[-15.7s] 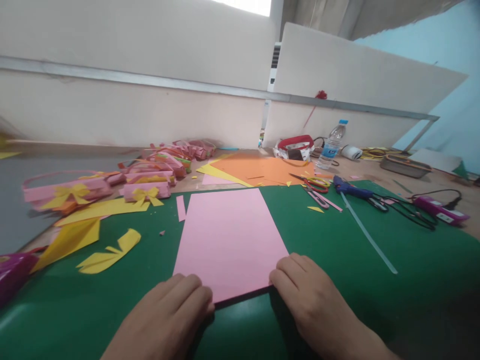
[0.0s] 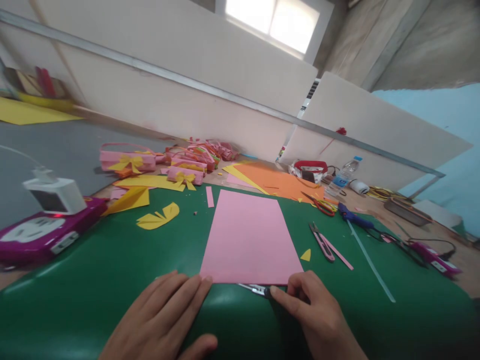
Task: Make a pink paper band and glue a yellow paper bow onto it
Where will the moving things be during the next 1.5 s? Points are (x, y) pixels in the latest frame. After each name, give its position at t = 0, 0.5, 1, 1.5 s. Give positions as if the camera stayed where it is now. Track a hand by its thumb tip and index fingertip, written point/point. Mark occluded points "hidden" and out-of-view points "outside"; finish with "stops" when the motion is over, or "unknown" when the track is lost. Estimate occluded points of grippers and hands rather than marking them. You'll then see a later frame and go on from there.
pink paper sheet: (250, 239) (248, 236) (256, 229) (259, 229)
utility knife: (261, 290) (248, 283) (270, 278) (268, 283)
left hand: (210, 347)/(212, 286) (218, 334)/(219, 286) (242, 269)/(256, 271) (243, 285)/(255, 276)
right hand: (281, 295)/(285, 302) (267, 289)/(260, 285) (290, 280)/(290, 287) (288, 282)/(301, 294)

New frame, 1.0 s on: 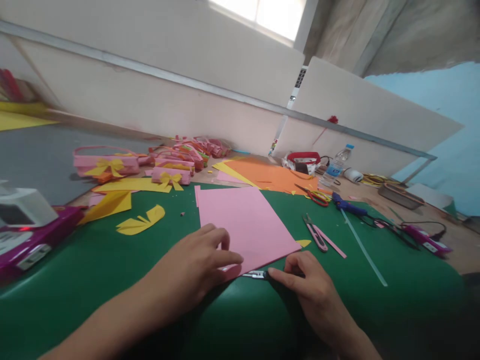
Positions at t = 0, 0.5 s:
left hand: (229, 268)/(244, 269) (229, 285)/(244, 274)
right hand: (280, 274)/(281, 281) (278, 276)/(292, 287)

